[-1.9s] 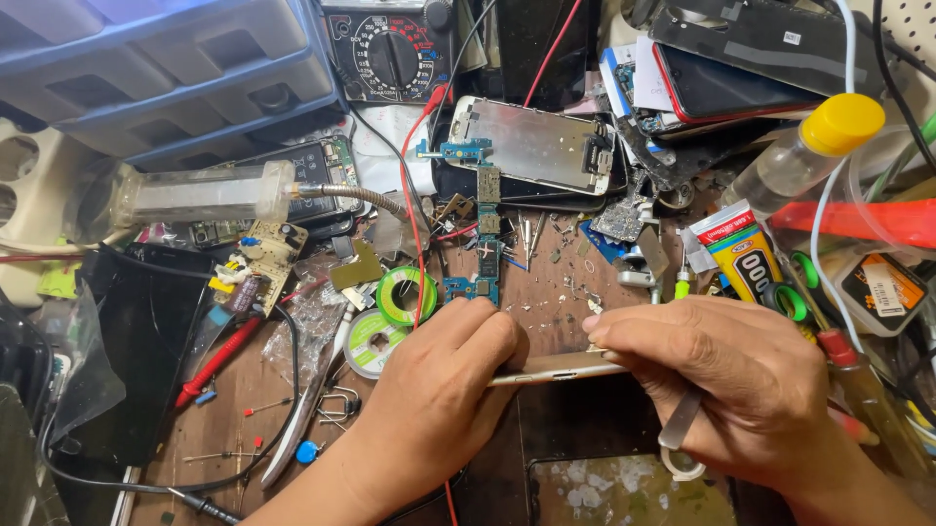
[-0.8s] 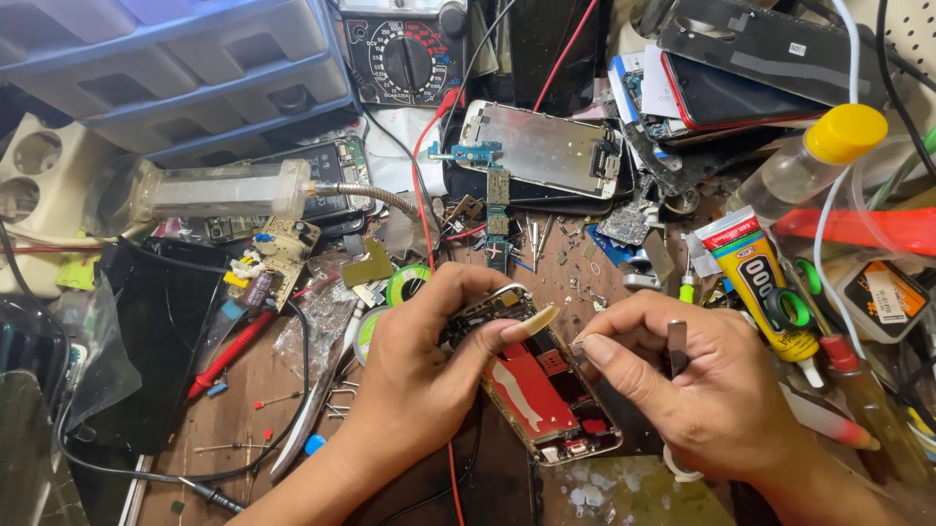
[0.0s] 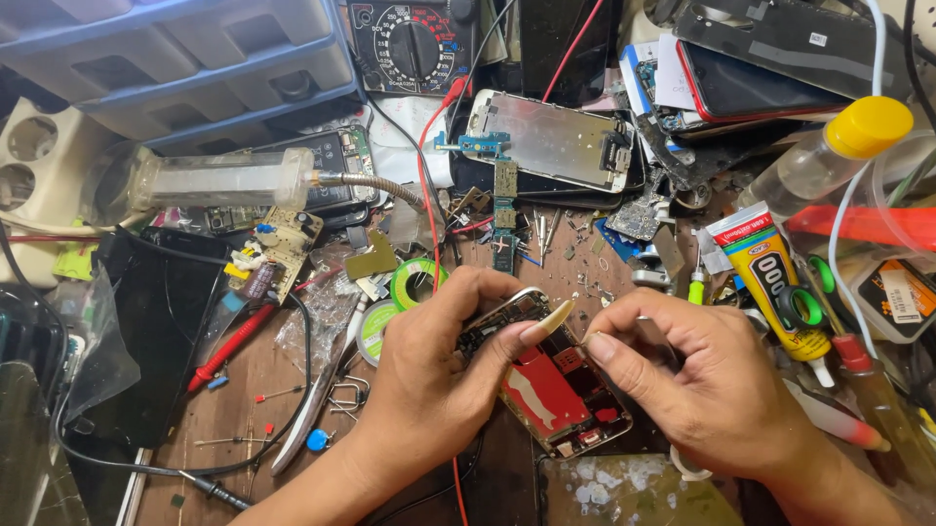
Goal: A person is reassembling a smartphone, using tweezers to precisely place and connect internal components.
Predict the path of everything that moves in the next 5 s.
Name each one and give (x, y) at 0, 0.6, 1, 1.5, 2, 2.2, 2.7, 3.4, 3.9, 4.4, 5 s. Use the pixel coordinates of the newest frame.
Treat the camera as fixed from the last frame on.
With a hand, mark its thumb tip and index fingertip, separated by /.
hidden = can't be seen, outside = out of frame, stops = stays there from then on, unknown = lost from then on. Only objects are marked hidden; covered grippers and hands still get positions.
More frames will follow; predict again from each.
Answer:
metal tweezers: (657, 343) (617, 360) (656, 338) (650, 343) (648, 341) (647, 341) (658, 375) (662, 383) (665, 390) (691, 426) (669, 461)
left hand: (533, 323)/(517, 309) (513, 305)/(496, 302) (507, 300)/(489, 299) (511, 303)/(493, 302) (514, 307)/(496, 306) (516, 306)/(494, 306) (509, 299)/(492, 297) (513, 322)/(496, 307) (505, 308)/(490, 307) (496, 286)/(533, 271) (485, 292)/(513, 227)
right hand: (597, 345)/(595, 357) (572, 381)/(564, 306) (585, 358)/(581, 311) (586, 365)/(582, 316) (583, 367)/(577, 326) (582, 366)/(576, 327) (560, 398)/(576, 304) (544, 368)/(580, 312) (631, 357)/(630, 328) (687, 355)/(670, 325) (708, 460)/(656, 347)

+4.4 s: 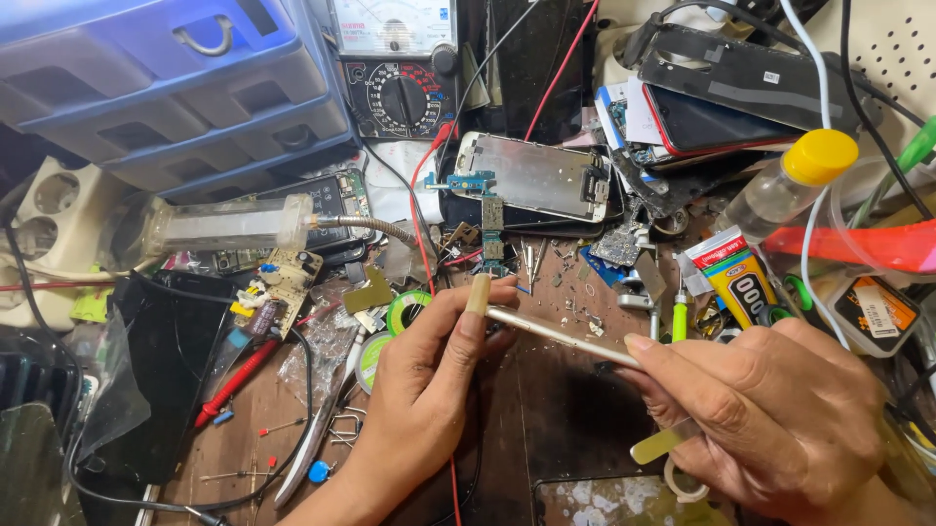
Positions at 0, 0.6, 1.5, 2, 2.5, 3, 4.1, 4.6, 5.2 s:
metal tweezers: (665, 441) (643, 475) hidden hidden (799, 327) (688, 374) (696, 323) (639, 359) (668, 286)
left hand: (479, 314)/(516, 298) (467, 320)/(495, 257) (446, 306)/(504, 273) (446, 307)/(500, 270) (482, 331)/(487, 322) (503, 331)/(524, 304) (534, 364)/(543, 317) (538, 386)/(542, 315) (546, 392)/(544, 343)
right hand: (659, 373)/(641, 345) (677, 473)/(628, 366) (532, 447)/(544, 449) (529, 446)/(546, 444) (696, 281)/(704, 274) (609, 365)/(620, 377) (623, 332)/(622, 343) (611, 359)/(603, 301) (663, 293)/(667, 270)

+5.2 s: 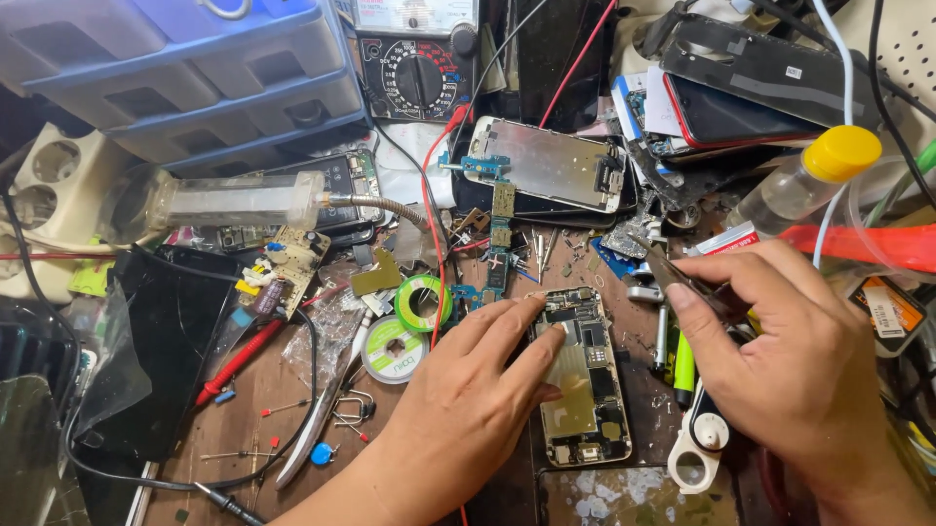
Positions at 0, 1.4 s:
left hand: (557, 383)/(557, 333) (576, 391)/(562, 357)
right hand: (679, 287)/(684, 264) (598, 257)/(624, 181)

